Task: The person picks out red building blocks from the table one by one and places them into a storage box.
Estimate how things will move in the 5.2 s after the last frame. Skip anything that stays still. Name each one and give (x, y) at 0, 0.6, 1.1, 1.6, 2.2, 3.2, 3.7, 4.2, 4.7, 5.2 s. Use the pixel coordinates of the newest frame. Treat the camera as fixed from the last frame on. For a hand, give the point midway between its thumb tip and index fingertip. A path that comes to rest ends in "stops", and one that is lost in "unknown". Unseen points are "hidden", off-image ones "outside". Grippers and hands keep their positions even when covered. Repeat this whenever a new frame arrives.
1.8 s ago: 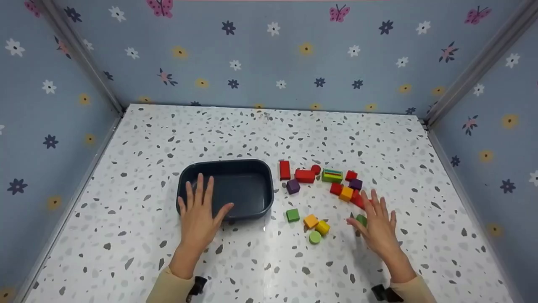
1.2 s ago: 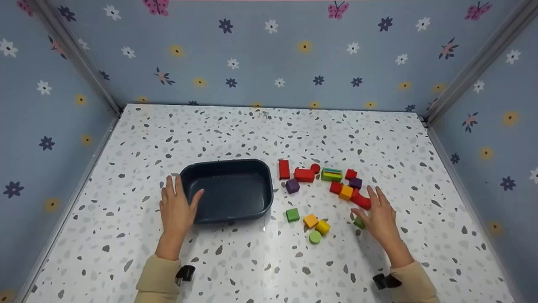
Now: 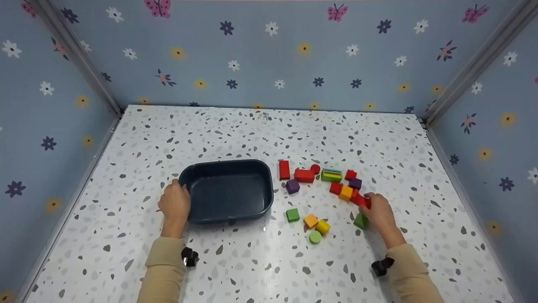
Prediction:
red arch block: (361, 200) (360, 201) (356, 200) (349, 197) (326, 191) (289, 187) (271, 189) (251, 194) (243, 200) (241, 204)
right hand: (356, 197) (356, 198) (353, 198) (344, 196) (321, 189) (285, 186) (267, 187) (248, 191) (241, 196) (242, 199)

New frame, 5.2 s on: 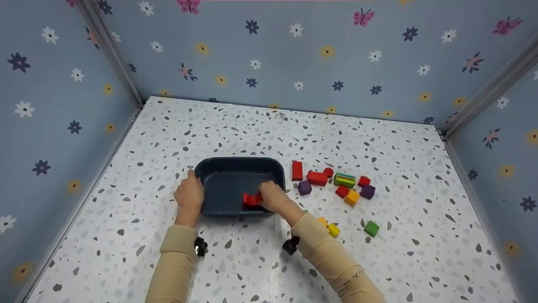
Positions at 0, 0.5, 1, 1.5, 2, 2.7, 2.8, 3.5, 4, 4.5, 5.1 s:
right hand: (254, 195) (256, 196) (252, 196) (254, 192) (267, 184) (295, 180) (299, 180) (309, 175) stops

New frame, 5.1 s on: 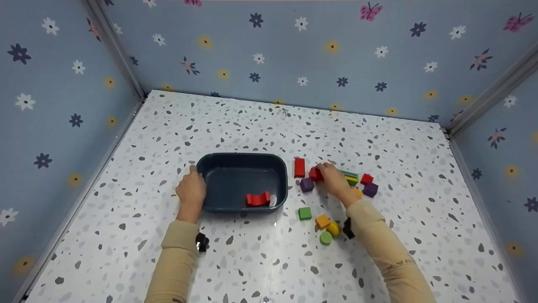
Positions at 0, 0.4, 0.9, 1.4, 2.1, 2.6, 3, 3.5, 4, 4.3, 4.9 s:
red rectangular block: (317, 174) (318, 174) (318, 170) (311, 165) (291, 161) (279, 164) (269, 170) (266, 175) (264, 181) stops
right hand: (312, 171) (313, 171) (311, 167) (305, 163) (285, 158) (272, 161) (263, 167) (261, 172) (261, 175) stops

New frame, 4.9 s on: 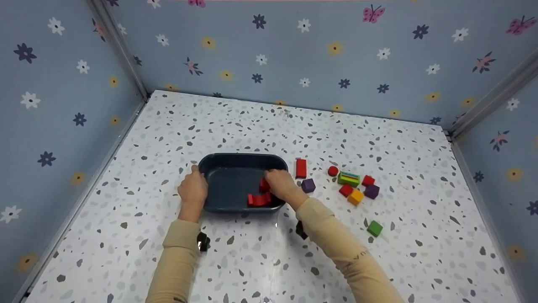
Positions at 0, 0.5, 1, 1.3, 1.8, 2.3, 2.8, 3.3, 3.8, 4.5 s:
right hand: (264, 179) (264, 176) (265, 170) (275, 161) (291, 154) (297, 157) (296, 161) (295, 165) stops

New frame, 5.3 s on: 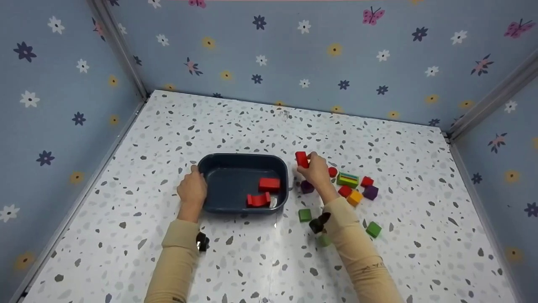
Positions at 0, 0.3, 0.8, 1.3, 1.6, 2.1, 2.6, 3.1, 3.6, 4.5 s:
red rectangular block: (302, 160) (296, 159) (278, 161) (257, 169) (247, 177) (235, 185) (234, 193) (235, 197) stops
right hand: (297, 160) (292, 158) (273, 160) (253, 168) (243, 175) (231, 183) (231, 189) (233, 193) (234, 193) (237, 183)

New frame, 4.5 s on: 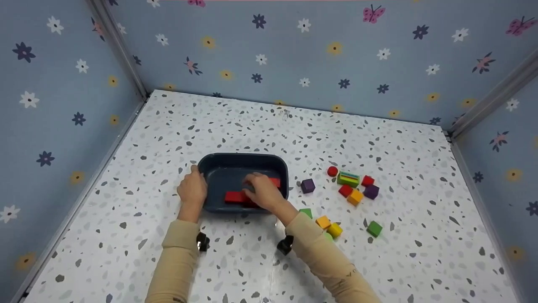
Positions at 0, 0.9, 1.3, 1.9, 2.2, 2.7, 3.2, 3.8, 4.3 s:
right hand: (238, 183) (267, 175) (282, 169) (302, 161) (312, 161) (321, 165) stops

